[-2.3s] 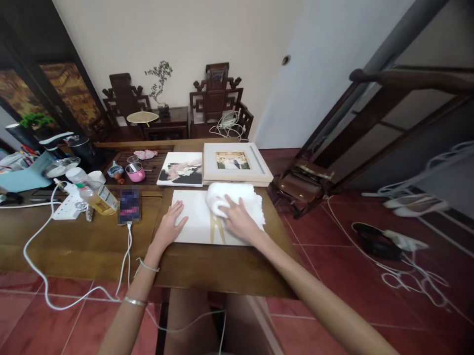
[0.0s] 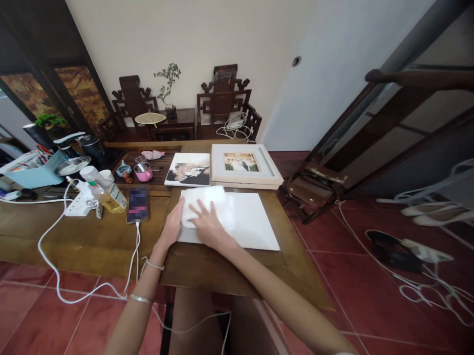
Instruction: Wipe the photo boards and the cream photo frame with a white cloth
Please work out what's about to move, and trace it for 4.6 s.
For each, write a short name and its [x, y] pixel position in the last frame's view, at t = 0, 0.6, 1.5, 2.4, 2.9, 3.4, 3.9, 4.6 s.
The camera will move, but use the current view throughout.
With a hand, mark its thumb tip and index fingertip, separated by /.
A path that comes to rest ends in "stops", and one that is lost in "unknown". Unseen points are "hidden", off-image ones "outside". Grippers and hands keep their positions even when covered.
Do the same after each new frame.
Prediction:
white cloth: [204, 207] [217, 204] [270, 240] [270, 239] [252, 201] [274, 244] [255, 205] [232, 199]
left hand: [181, 208]/[185, 198] [191, 217]/[195, 207] stops
right hand: [199, 226]/[188, 221] [211, 217]/[199, 211] [282, 269]/[259, 267] [280, 264]/[254, 257] [246, 214]/[238, 213] [283, 277]/[267, 277] [248, 220]/[240, 221] [224, 212]/[216, 209]

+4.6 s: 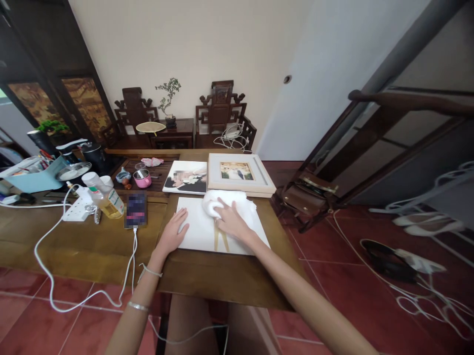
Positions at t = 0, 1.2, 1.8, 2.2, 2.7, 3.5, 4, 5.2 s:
white cloth: [228, 206] [232, 254] [222, 238] [225, 251] [220, 244] [206, 238] [200, 209] [247, 219]
left hand: [189, 224]/[191, 212] [189, 225]/[192, 212] [190, 225]/[194, 214] [190, 226]/[194, 214] [188, 225]/[194, 214] [175, 216]/[181, 206] [188, 225]/[193, 215] [187, 225]/[191, 215]
right hand: [221, 219]/[213, 216] [230, 286]/[216, 281] [207, 262]/[200, 253] [224, 280]/[210, 275] [208, 270]/[199, 263] [194, 266]/[184, 259] [193, 208]/[188, 212] [247, 244]/[235, 240]

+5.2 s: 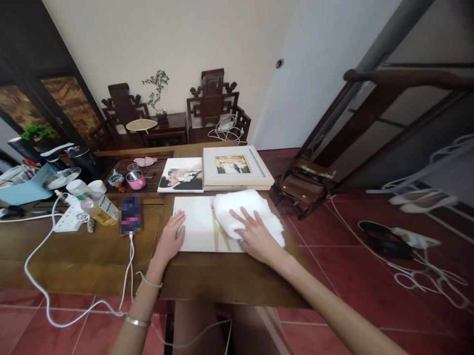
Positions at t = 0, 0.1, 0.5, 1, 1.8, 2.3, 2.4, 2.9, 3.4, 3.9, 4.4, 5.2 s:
white cloth: [247, 215] [254, 227] [267, 223] [262, 236] [258, 219] [259, 220] [245, 203] [258, 257] [232, 219] [231, 211] [232, 247] [222, 244]
right hand: [248, 241]/[235, 237] [257, 253]/[244, 252] [273, 243]/[256, 242] [271, 263]/[249, 261] [259, 237]/[239, 235] [257, 237]/[236, 234] [246, 222]/[228, 217] [274, 289]/[247, 288] [224, 239]/[211, 232] [232, 232]/[215, 226] [232, 274]/[217, 272] [220, 268]/[205, 265]

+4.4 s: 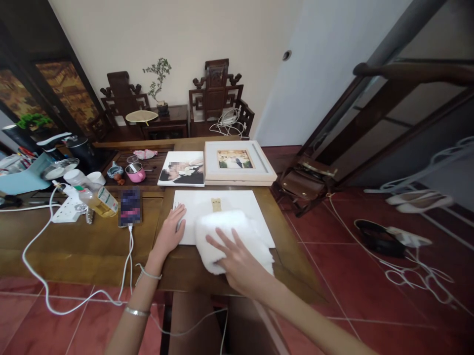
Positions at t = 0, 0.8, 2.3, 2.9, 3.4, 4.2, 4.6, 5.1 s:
white cloth: [231, 242] [221, 239] [223, 195] [262, 229] [258, 216] [261, 214] [261, 226] [256, 212]
right hand: [230, 267]/[215, 265] [218, 262]/[203, 258] [217, 196]/[208, 196] [273, 256]/[254, 258] [262, 239]/[244, 238] [259, 232]/[242, 231] [266, 249]/[246, 247] [251, 230]/[235, 227]

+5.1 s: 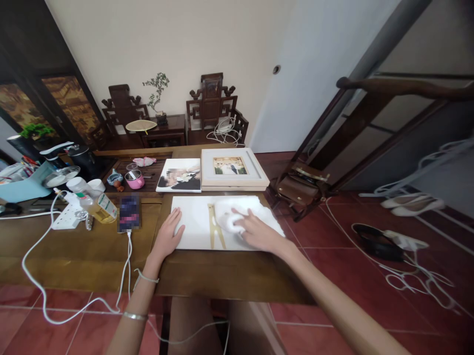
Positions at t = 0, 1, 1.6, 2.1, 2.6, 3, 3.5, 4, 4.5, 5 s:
white cloth: [250, 216] [232, 245] [221, 218] [220, 219] [216, 248] [207, 206] [214, 245] [199, 222] [208, 209] [217, 201]
left hand: [184, 226]/[184, 211] [181, 225]/[184, 211] [181, 224]/[184, 211] [181, 224]/[184, 212] [181, 224]/[184, 212] [181, 223]/[184, 212] [181, 225]/[184, 212] [172, 217]/[177, 207] [183, 223]/[186, 212] [182, 224]/[185, 213]
right hand: [247, 234]/[231, 231] [233, 271]/[216, 266] [211, 239]/[203, 232] [214, 239]/[202, 232] [208, 276]/[198, 269] [196, 224]/[189, 216] [224, 271]/[205, 272] [191, 243]/[181, 239] [206, 221]/[196, 221] [212, 199]/[205, 199]

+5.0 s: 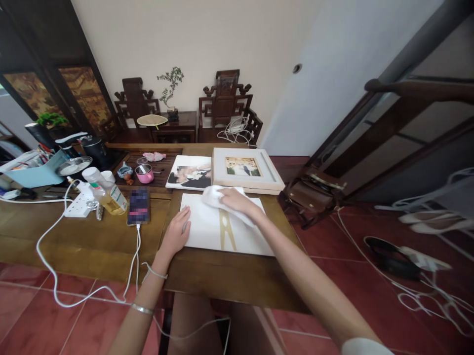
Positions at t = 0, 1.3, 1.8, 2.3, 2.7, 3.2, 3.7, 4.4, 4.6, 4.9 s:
white cloth: [228, 200] [273, 245] [254, 202] [267, 243] [245, 212] [245, 214] [241, 251] [231, 237] [230, 239] [220, 204]
right hand: [224, 198]/[215, 197] [282, 266]/[260, 260] [255, 214]/[243, 213] [280, 264]/[260, 259] [241, 231]/[229, 229] [244, 233]/[230, 232] [241, 281]/[222, 276] [225, 262]/[210, 255] [224, 265]/[209, 259] [211, 223]/[201, 215]

